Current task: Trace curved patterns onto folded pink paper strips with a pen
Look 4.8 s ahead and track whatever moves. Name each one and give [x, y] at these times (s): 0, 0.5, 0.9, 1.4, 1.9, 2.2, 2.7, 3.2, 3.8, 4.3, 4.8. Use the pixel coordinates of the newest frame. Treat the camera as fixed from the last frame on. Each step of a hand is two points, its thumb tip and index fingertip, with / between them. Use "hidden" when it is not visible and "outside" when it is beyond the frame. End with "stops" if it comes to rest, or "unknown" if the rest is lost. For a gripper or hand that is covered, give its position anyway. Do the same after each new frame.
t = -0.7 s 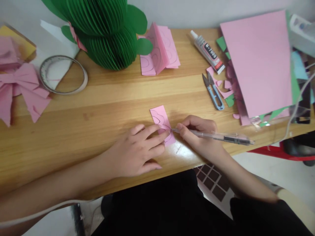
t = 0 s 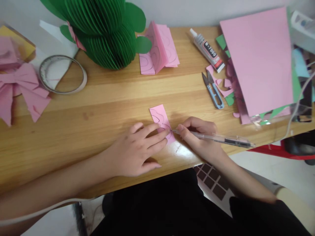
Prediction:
clear pen: [214, 138] [215, 139] [216, 140] [216, 142] [216, 144] [215, 145] [217, 141] [214, 146] [215, 146] [217, 145] [214, 148]
right hand: [177, 127]/[180, 135] [177, 126]/[180, 135] [177, 127]/[181, 137] [178, 131]/[181, 141] [178, 131]/[181, 141] [176, 132]/[178, 141] [178, 129]/[181, 138] [174, 134]/[176, 143] [173, 135]/[175, 144] stops

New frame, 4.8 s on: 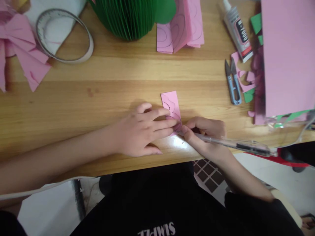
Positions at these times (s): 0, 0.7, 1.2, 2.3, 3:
clear pen: [229, 144] [224, 146] [223, 146] [191, 166] [189, 104]
pink 3-shaped paper template: [170, 112] [170, 112] [170, 112] [146, 123] hidden
left hand: [167, 148]/[173, 132] [165, 148]/[172, 133] [166, 148]/[172, 132] [142, 142]/[149, 123] [167, 131]/[162, 102]
right hand: [181, 126]/[182, 136] [178, 129]/[179, 138] [179, 130]/[182, 138] [183, 144]/[179, 137] [178, 98]/[177, 89]

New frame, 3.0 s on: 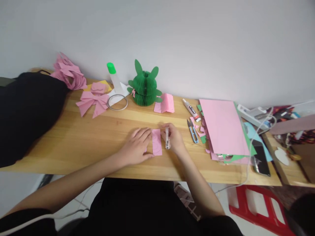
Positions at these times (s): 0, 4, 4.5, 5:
left hand: [154, 155]/[153, 135] [140, 139]/[140, 139] [136, 133]/[142, 136] [138, 127]/[141, 126]

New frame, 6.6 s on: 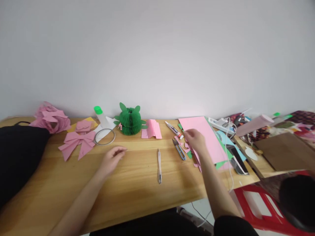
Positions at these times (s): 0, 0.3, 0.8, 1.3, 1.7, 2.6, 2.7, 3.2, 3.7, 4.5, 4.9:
pink 3-shaped paper template: [185, 135] [198, 145] stops
left hand: [127, 152]/[125, 150] [147, 145]/[148, 142] [142, 142]/[145, 140] [140, 143]/[144, 141] [141, 144]/[146, 143] [145, 146]/[149, 143] [146, 146]/[148, 141] [145, 146]/[147, 140] [161, 142]/[164, 139] [155, 121]/[154, 123] [157, 122]/[156, 125]
right hand: [183, 132]/[183, 134] [146, 132]/[152, 125] [149, 134]/[153, 140] [150, 135]/[150, 140] [148, 135]/[149, 142] [161, 135]/[162, 135] [160, 135]/[162, 135] [162, 130]/[162, 131] [169, 130]/[164, 128] [156, 134]/[158, 125] [157, 134]/[158, 126]

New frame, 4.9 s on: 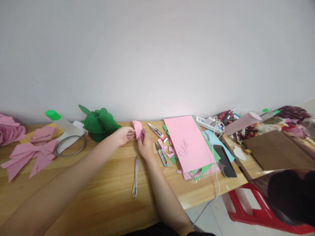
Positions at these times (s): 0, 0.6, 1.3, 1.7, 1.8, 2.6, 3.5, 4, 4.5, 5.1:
stack of folded pink paper strips: [138, 130] [136, 136] [123, 148] [122, 149] [122, 149] [126, 154] [112, 203] [114, 209] [107, 234] [77, 173]
left hand: [138, 125]/[138, 127] [134, 134]/[134, 130] [125, 154]/[121, 144] [125, 152]/[121, 145] [126, 149]/[123, 146] [129, 164]/[128, 147] [121, 223]/[129, 182] [128, 211]/[126, 203] outside/[118, 214] [102, 213]/[111, 166]
right hand: [138, 138]/[140, 128] [138, 136]/[138, 129] [124, 152]/[120, 142] [123, 154]/[118, 141] [123, 154]/[119, 141] [114, 153]/[118, 151] unknown

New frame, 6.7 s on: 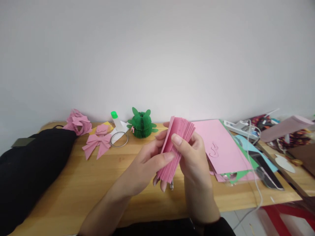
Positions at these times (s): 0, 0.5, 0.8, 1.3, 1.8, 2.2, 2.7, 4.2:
left hand: [175, 151]/[181, 152] [175, 155]/[177, 157] [178, 156]/[173, 166] [170, 153]/[172, 159] [177, 156]/[175, 159] [174, 153]/[174, 164] [182, 155]/[174, 168] unknown
right hand: [172, 134]/[167, 129] [170, 132]/[167, 136] [170, 132]/[169, 140] [173, 131]/[169, 135] [172, 133]/[169, 137] [174, 130]/[170, 134] [172, 132]/[170, 138] [175, 131]/[170, 133]

